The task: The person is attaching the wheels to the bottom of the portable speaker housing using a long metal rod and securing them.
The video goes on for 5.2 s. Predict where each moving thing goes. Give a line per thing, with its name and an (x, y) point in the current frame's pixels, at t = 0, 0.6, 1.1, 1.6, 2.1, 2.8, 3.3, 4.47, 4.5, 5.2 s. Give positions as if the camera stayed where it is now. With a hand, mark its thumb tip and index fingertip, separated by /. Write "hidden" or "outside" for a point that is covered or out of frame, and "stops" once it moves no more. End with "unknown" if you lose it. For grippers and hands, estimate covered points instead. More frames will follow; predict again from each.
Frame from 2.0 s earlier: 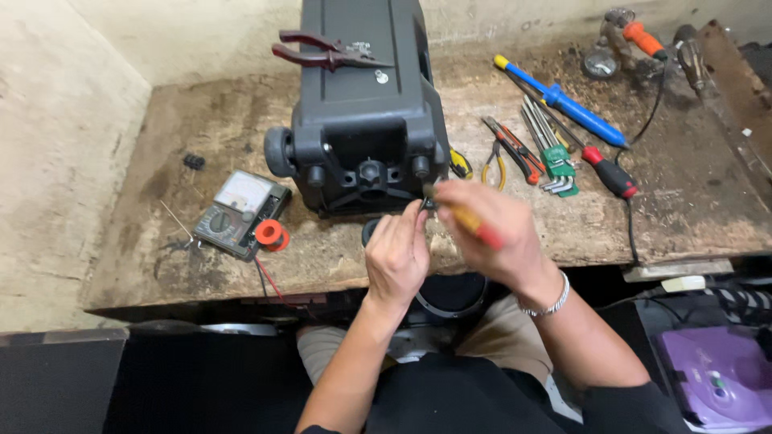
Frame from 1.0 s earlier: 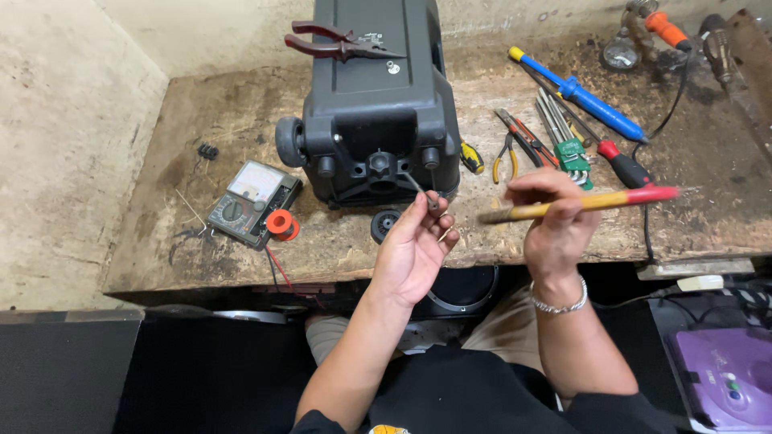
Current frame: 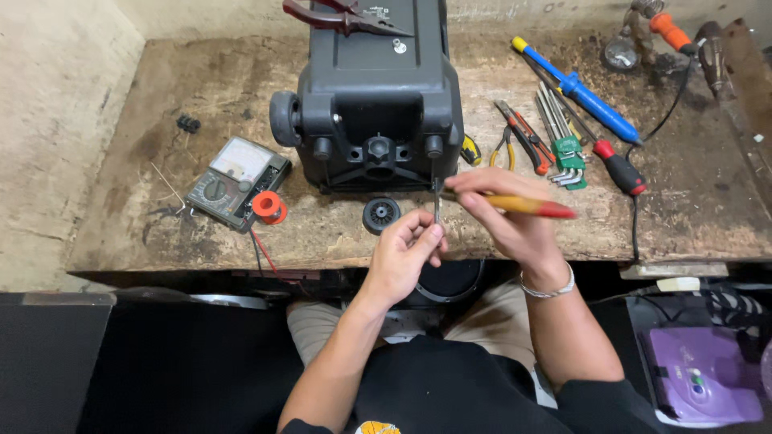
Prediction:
yellow brush with red tip: (513, 204) (528, 136) (528, 136) (528, 136) (528, 136) (528, 136) hidden (482, 194) (469, 200) (506, 147)
metal axle rod: (437, 205) (406, 220) (378, 231) (383, 211) (404, 182) (395, 182) (357, 185) hidden hidden (424, 239)
orange and black utility knife: (525, 137) (525, 137) (518, 117) (533, 126) (506, 192) (497, 199) (515, 161) (554, 159) stops
left hand: (439, 227)/(444, 232) (414, 243)/(413, 240) (396, 231)/(389, 224) (389, 203)/(397, 200) (392, 175)/(406, 180) (403, 176)/(402, 172) (353, 174)/(371, 188) (393, 171)/(403, 179) (396, 173)/(405, 181) (439, 252)/(419, 264)
right hand: (455, 190)/(452, 193) (476, 173)/(476, 162) (502, 137)/(511, 144) (524, 139)/(545, 125) (456, 185)/(442, 180) (446, 189)/(445, 196) (531, 105)/(523, 105) (452, 191)/(463, 178) (439, 201)/(449, 192) (519, 141)/(537, 114)

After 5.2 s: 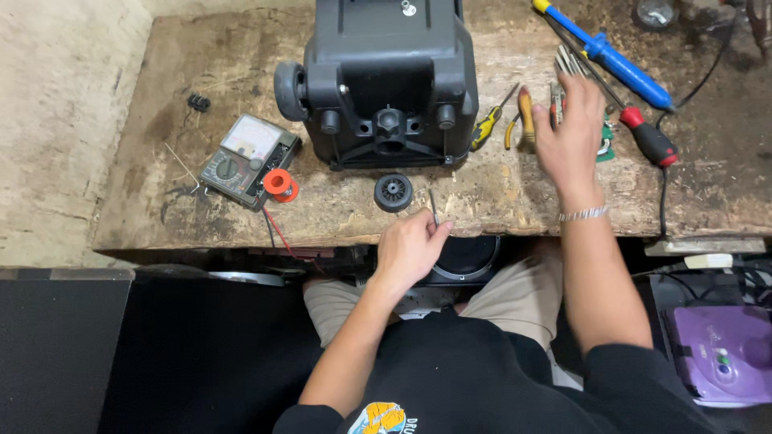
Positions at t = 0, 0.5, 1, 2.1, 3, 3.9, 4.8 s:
yellow brush with red tip: (526, 118) (526, 118) (525, 107) (495, 134) (465, 193) (460, 174) (493, 178)
metal axle rod: (433, 209) (505, 161) (469, 157) stops
black spoked wheel: (393, 192) (403, 181) (430, 176) (438, 175) (457, 171) (460, 162) (480, 157)
left hand: (450, 227)/(429, 239) (420, 208)/(379, 175) (391, 185)/(430, 184) (441, 203)/(417, 161) (448, 200)/(421, 155) (444, 194)/(429, 151) (457, 200)/(416, 148)
right hand: (538, 108)/(559, 77) (491, 172)/(498, 161) (512, 130)/(529, 115) (463, 152)/(459, 140) (431, 190)/(427, 180) (452, 192)/(450, 168) (465, 183)/(468, 170)

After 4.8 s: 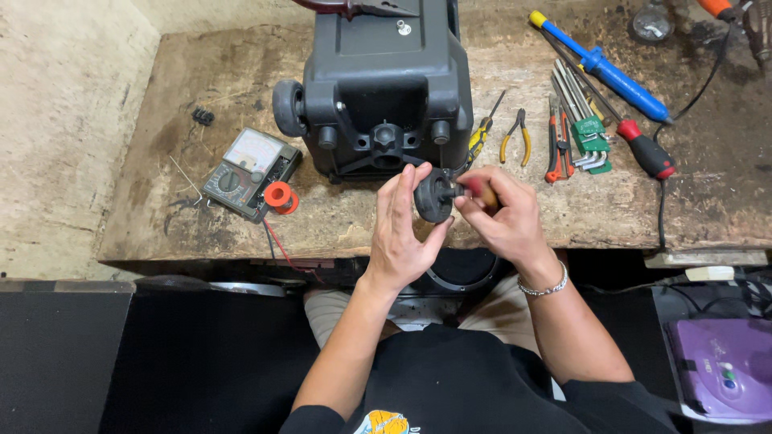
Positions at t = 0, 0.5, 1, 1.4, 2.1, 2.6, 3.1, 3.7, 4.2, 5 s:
yellow brush with red tip: (484, 193) (543, 166) (521, 148) (479, 205) (548, 184) (525, 207) (472, 224) (476, 223) (499, 229) (517, 184)
black spoked wheel: (433, 195) (415, 191) (409, 190) (430, 194) (404, 201) (421, 213) (432, 225) (413, 208) (434, 212) (397, 200)
small black plastic bushing: (451, 192) (483, 173) (482, 189) (482, 189) (482, 189) (482, 189) (482, 189) (482, 189) (492, 187) (500, 186)
left hand: (450, 214)/(408, 165) (435, 219)/(378, 163) (429, 218)/(368, 169) (448, 219)/(419, 181) (392, 201)/(373, 183) (403, 193)/(435, 192) (410, 203)/(442, 208) (376, 197)/(426, 179) (409, 215)/(445, 183) (414, 208)/(391, 182)
right hand: (459, 198)/(461, 184) (498, 172)/(494, 164) (509, 160)/(513, 163) (441, 202)/(441, 190) (524, 166)/(515, 164) (506, 200)/(491, 200) (444, 215)/(443, 209) (447, 218)/(452, 212) (448, 217)/(447, 210) (496, 195)/(502, 189)

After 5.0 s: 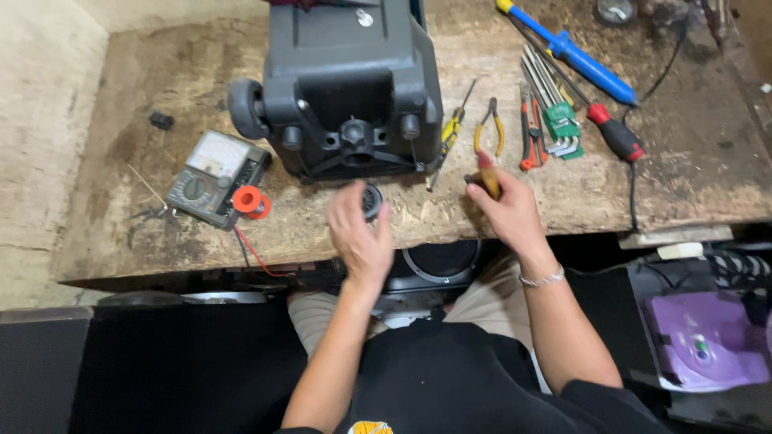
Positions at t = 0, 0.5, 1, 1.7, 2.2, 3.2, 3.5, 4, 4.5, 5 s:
yellow brush with red tip: (489, 176) (498, 203) (458, 204) (490, 134) (484, 154) stops
black spoked wheel: (369, 200) (358, 201) (358, 201) (358, 201) (358, 201) (400, 208) (408, 210) (392, 224) (380, 211) (375, 196)
small black plastic bushing: (472, 180) (418, 195) (403, 199) (367, 208) (443, 200) (402, 207) hidden hidden hidden hidden
left hand: (387, 206)/(361, 182) (420, 205)/(412, 192) (415, 208)/(403, 194) (380, 209)/(378, 191) (383, 222)/(344, 185) (392, 219)/(396, 202) (411, 229)/(394, 197) (412, 241)/(372, 196) (376, 221)/(365, 208) (371, 211)/(357, 200)
right hand: (469, 188)/(475, 181) (482, 194)/(461, 189) (424, 204)/(422, 191) (499, 147)/(510, 121) (450, 195)/(450, 184) (407, 215)/(405, 205) (414, 220)/(419, 217) (402, 221)/(396, 208) (418, 199)/(418, 168) (427, 194)/(424, 187)

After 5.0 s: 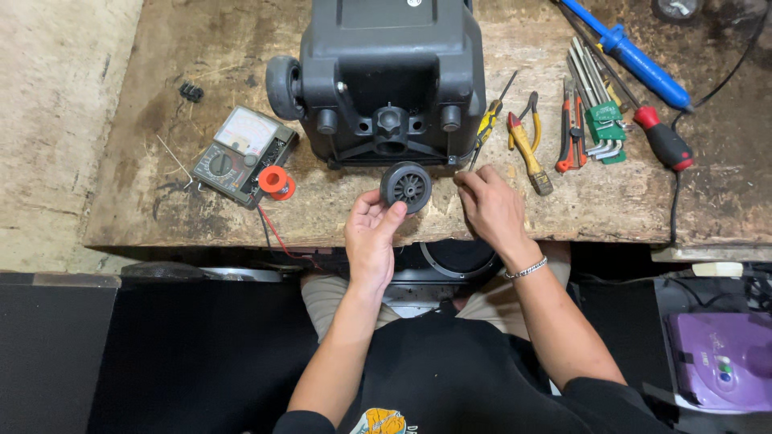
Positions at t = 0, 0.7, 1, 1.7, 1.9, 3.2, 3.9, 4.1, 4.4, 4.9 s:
metal axle rod: (470, 166) (474, 211) (470, 218) (470, 218) (480, 200) (498, 180) (469, 175) (472, 174) (513, 197) (478, 218)
black spoked wheel: (407, 188) (425, 193) (430, 194) (429, 204) (419, 200) (444, 204) (446, 208) (445, 209) (433, 196) (434, 199)
small black plastic bushing: hidden hidden hidden hidden hidden (471, 223) (458, 213) (459, 216) (454, 211) (447, 202)
left hand: (402, 203)/(388, 191) (437, 218)/(409, 201) (445, 220)/(416, 201) (429, 222)/(412, 211) (423, 222)/(397, 203) (447, 228)/(413, 200) (453, 231)/(421, 209) (459, 234)/(424, 212) (440, 220)/(407, 203) (448, 222)/(414, 206)
right hand: (459, 190)/(457, 182) (508, 229)/(507, 226) (503, 236)/(499, 235) (498, 215)/(490, 208) (514, 207)/(507, 200) (473, 236)/(484, 214) (460, 223)/(461, 202) (469, 209)/(478, 192) (531, 231)/(524, 210) (507, 245)/(491, 236)

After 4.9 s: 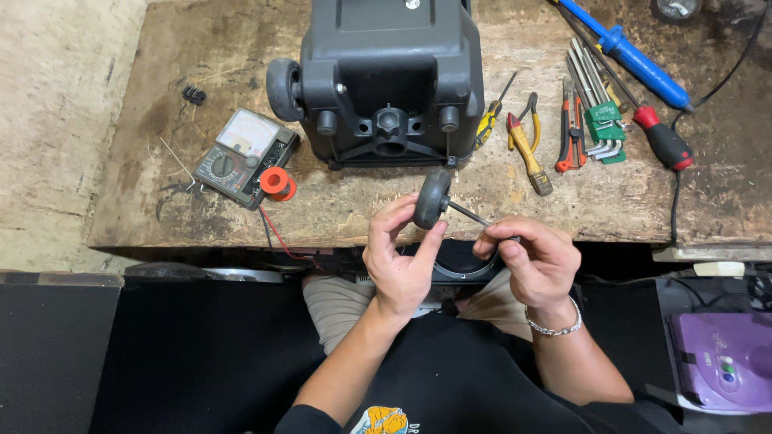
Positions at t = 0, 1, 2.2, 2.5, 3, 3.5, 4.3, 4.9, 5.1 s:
metal axle rod: (473, 217) (464, 206) (500, 100) (507, 92) (481, 87) (472, 84) stops
black spoked wheel: (432, 199) (422, 199) (399, 110) (405, 98) (414, 101) (400, 101) (376, 95) (399, 102) (383, 101)
left hand: (446, 222)/(412, 206) (443, 224)/(402, 195) (421, 132)/(384, 108) (428, 120)/(389, 98) (439, 122)/(398, 97) (431, 121)/(377, 91) (348, 102)/(370, 97) (368, 114)/(394, 91) (346, 118)/(391, 97)
right hand: (503, 244)/(488, 235) (491, 210)/(482, 212) (526, 113)/(520, 111) (533, 97)/(527, 96) (501, 84)/(495, 91) (480, 88)/(479, 83) stops

